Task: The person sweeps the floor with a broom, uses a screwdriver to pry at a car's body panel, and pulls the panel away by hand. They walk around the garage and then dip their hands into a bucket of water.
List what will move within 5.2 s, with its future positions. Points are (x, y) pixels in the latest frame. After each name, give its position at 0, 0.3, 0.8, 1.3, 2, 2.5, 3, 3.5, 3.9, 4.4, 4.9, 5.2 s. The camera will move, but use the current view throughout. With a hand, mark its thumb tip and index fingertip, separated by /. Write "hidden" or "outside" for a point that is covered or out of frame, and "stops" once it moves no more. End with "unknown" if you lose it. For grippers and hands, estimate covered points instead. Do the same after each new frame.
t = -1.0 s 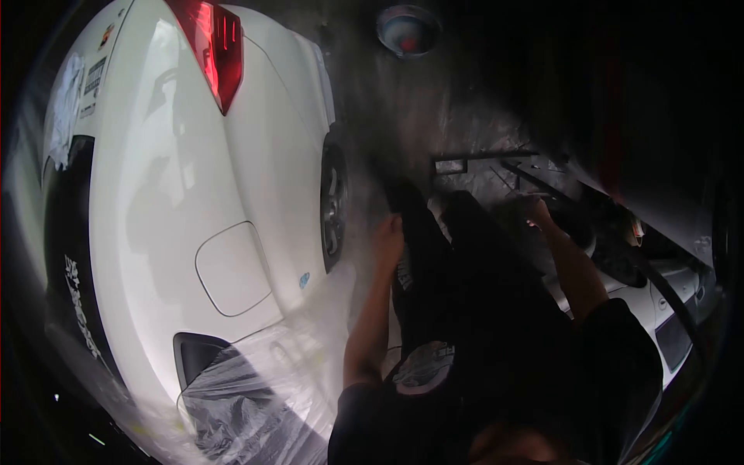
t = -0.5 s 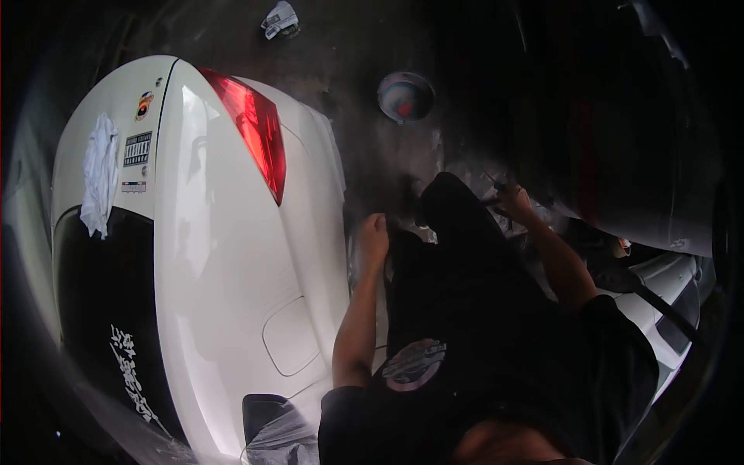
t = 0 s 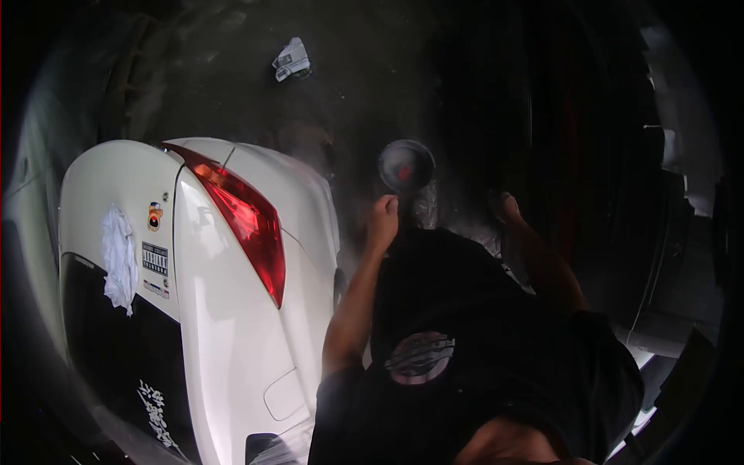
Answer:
blue-handled screwdriver: (444, 176) (410, 77) (411, 29) (400, 1) outside outside outside hidden hidden hidden hidden hidden
left hand: (394, 196)/(393, 195) (347, 103)/(357, 103) (255, 50)/(276, 49) (267, 87)/(266, 87) (234, 6)/(238, 10) outside outside outside outside outside unknown
right hand: (489, 196)/(492, 197) (419, 77)/(416, 75) (414, 25)/(418, 28) outside outside outside outside unknown

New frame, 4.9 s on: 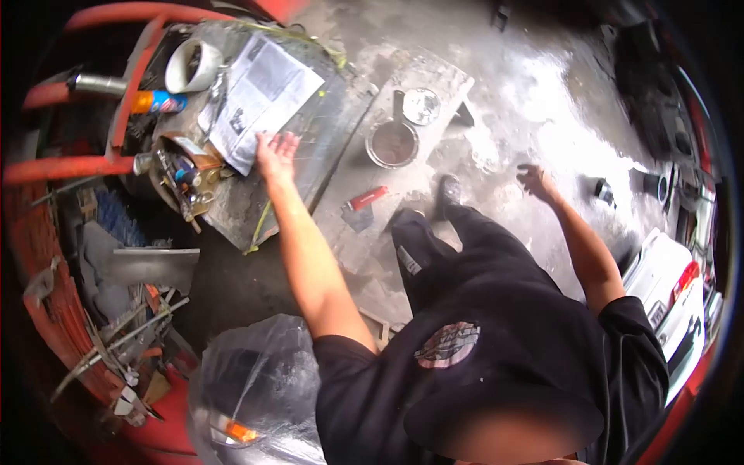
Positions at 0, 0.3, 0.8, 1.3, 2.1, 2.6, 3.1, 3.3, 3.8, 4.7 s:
flat newspaper sheet: (263, 99) (256, 76) (250, 99) hidden hidden hidden hidden hidden hidden hidden
left hand: (256, 130)/(270, 129) (241, 114)/(235, 109) (258, 148)/(253, 143) (465, 180)/(453, 176) (670, 186)/(667, 184) (672, 175)/(670, 173) (689, 159)/(688, 159) (703, 189)/(701, 186) (671, 190)/(669, 188) (648, 184)/(647, 180)
right hand: (518, 174)/(517, 166) (538, 188)/(537, 182) (540, 249)/(542, 243) (580, 296)/(577, 295) (622, 299)/(618, 299) (662, 272)/(659, 272) (689, 237)/(686, 236) (691, 228)/(689, 226) (667, 193)/(666, 192) (650, 185)/(648, 184)

